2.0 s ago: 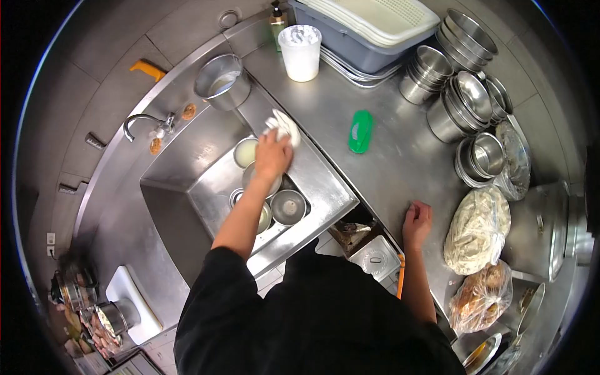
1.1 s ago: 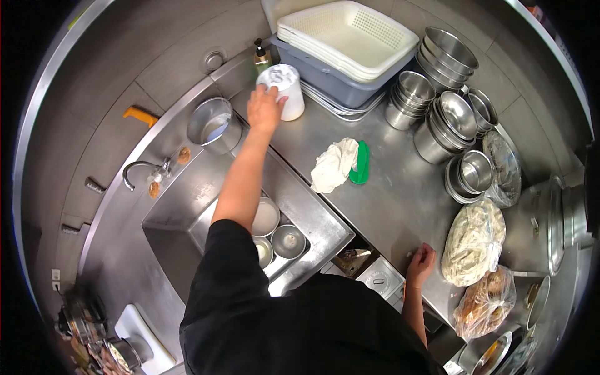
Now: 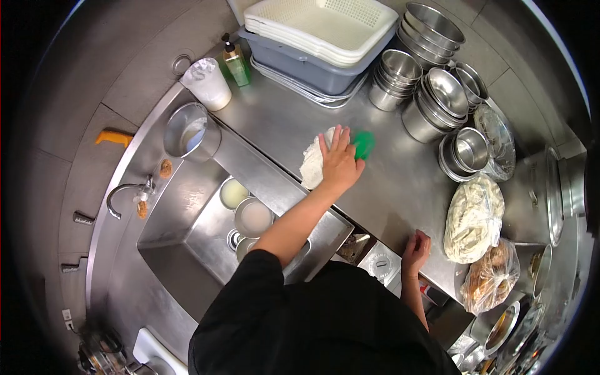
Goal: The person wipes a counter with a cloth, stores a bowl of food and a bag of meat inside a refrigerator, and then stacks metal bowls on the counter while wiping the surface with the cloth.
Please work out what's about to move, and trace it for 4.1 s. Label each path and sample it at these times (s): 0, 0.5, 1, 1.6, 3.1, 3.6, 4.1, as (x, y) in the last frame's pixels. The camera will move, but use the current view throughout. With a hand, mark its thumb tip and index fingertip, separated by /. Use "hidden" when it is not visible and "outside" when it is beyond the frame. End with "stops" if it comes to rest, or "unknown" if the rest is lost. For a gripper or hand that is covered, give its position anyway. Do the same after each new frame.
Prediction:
white cloth: (317, 159) (317, 159) (332, 153) (268, 103) (368, 107) (377, 132) (346, 139)
green scrub brush: (362, 144) (240, 107) (237, 101) stops
left hand: (360, 157)/(352, 148) (239, 106)/(229, 109) (331, 152)/(328, 142) (274, 77)/(261, 70) (379, 108)/(376, 96) (395, 148)/(396, 137) (332, 116)/(332, 109)
right hand: (415, 236)/(418, 230) (415, 236)/(419, 230) (415, 232)/(417, 227) (413, 230)/(414, 226) (418, 233)/(420, 229) (417, 235)/(418, 232) (433, 258)/(433, 254)

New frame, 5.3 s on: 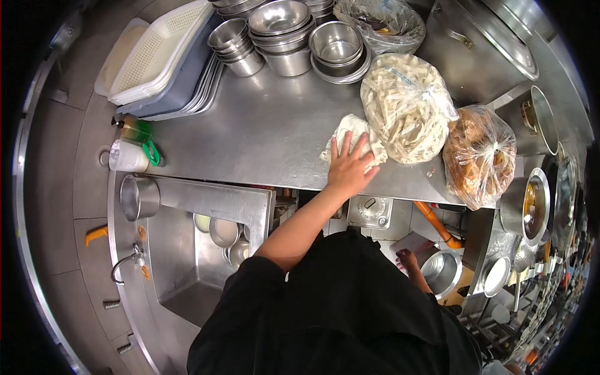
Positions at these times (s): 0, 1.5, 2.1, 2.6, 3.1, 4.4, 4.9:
white cloth: (354, 139) (294, 120) (328, 106) (190, 211) (362, 160) (197, 215) (212, 225)
left hand: (376, 168)/(372, 151) (292, 120)/(295, 109) (347, 115)/(340, 97) (190, 210)/(186, 212) (367, 174)/(371, 158) (198, 219)/(193, 215) (205, 223)/(200, 219)
right hand: (396, 250)/(396, 250) (395, 254)/(395, 253) (389, 238)/(389, 239) (387, 233)/(388, 233) (390, 230)/(389, 230) (391, 229)/(391, 227) (382, 227)/(381, 224)

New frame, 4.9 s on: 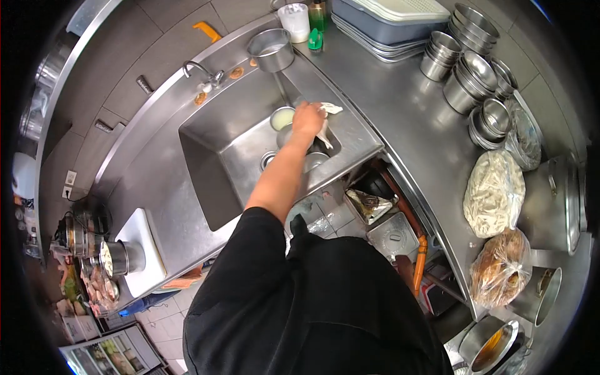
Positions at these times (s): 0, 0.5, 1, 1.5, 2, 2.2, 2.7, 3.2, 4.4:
white cloth: (324, 118) (264, 210) (269, 212) (259, 199) (248, 185) (176, 140) (161, 146) stops
left hand: (323, 111)/(321, 105) (269, 197)/(267, 196) (273, 198)/(280, 197) (269, 198)/(270, 197) (236, 171)/(234, 167) (171, 132)/(165, 130) (229, 84)/(221, 69) (217, 90)/(222, 92) (231, 127)/(235, 121)
right hand: (393, 258)/(393, 257) (367, 266)/(365, 268) (362, 257)/(363, 255) (359, 247)/(360, 247) (360, 244)/(361, 243) (359, 220)/(359, 222) (360, 241)/(360, 242) (365, 255)/(365, 255) (355, 243)/(356, 238)

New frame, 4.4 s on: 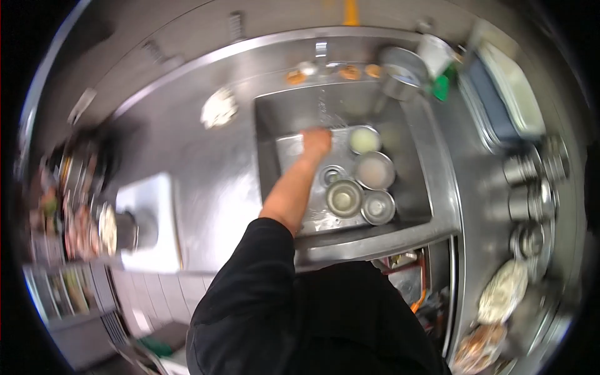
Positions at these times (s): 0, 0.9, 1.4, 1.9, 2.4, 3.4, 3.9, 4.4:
stacked steel pots of white food pieces: (126, 231) (126, 231) (126, 231) (105, 242) (87, 295) hidden hidden hidden
left hand: (329, 137)/(334, 130) (167, 303)/(163, 301) (120, 254)/(122, 248) (101, 256)/(107, 247) (92, 309)/(94, 299) (78, 324)/(79, 323) (72, 332)/(75, 332) unknown
right hand: (383, 287)/(385, 283) (218, 296)/(212, 286) (144, 252)/(137, 223) (122, 258)/(117, 232) (92, 297)/(90, 287) unknown

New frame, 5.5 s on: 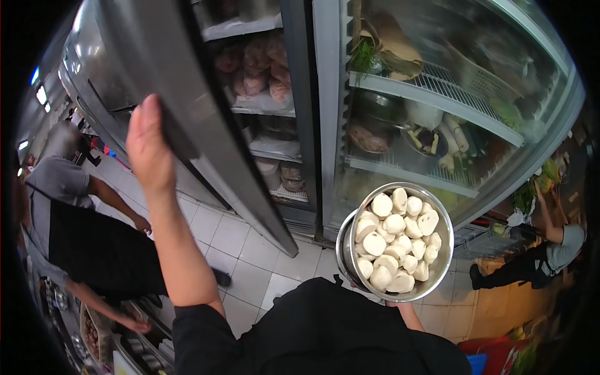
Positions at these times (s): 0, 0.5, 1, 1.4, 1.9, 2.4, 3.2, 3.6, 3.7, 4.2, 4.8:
stacked steel pots of white food pieces: hidden hidden (299, 107) (197, 36) outside outside hidden hidden hidden hidden hidden
steel refrigerator door: (183, 112) (155, 149) (128, 130) (112, 127) (112, 127) (112, 127) (112, 127) (112, 127) (112, 127) (112, 127) (176, 104)
left hand: (147, 103)/(161, 96) (117, 198)/(119, 189) (86, 171)/(89, 168) (141, 106)/(130, 82) outside/(133, 3) outside (185, 53)/(174, 50) (200, 172)/(191, 165) (213, 213)/(208, 209) (113, 235)/(114, 226) (174, 100)/(180, 97)

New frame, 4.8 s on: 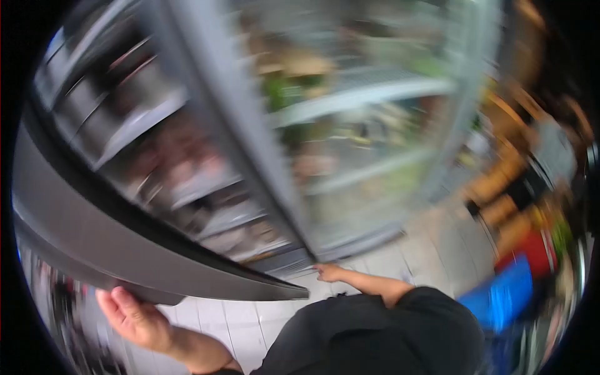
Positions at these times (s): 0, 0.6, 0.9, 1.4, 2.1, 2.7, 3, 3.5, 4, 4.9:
steel refrigerator door: (117, 248) (221, 225) (231, 219) (296, 257) hidden hidden hidden hidden hidden hidden
left hand: (115, 288)/(118, 277) (147, 196)/(164, 187) (171, 136)/(176, 122) (385, 259)/(387, 256) (462, 331)/(459, 326) outside unknown
right hand: (318, 276)/(313, 263) outside outside outside outside unknown

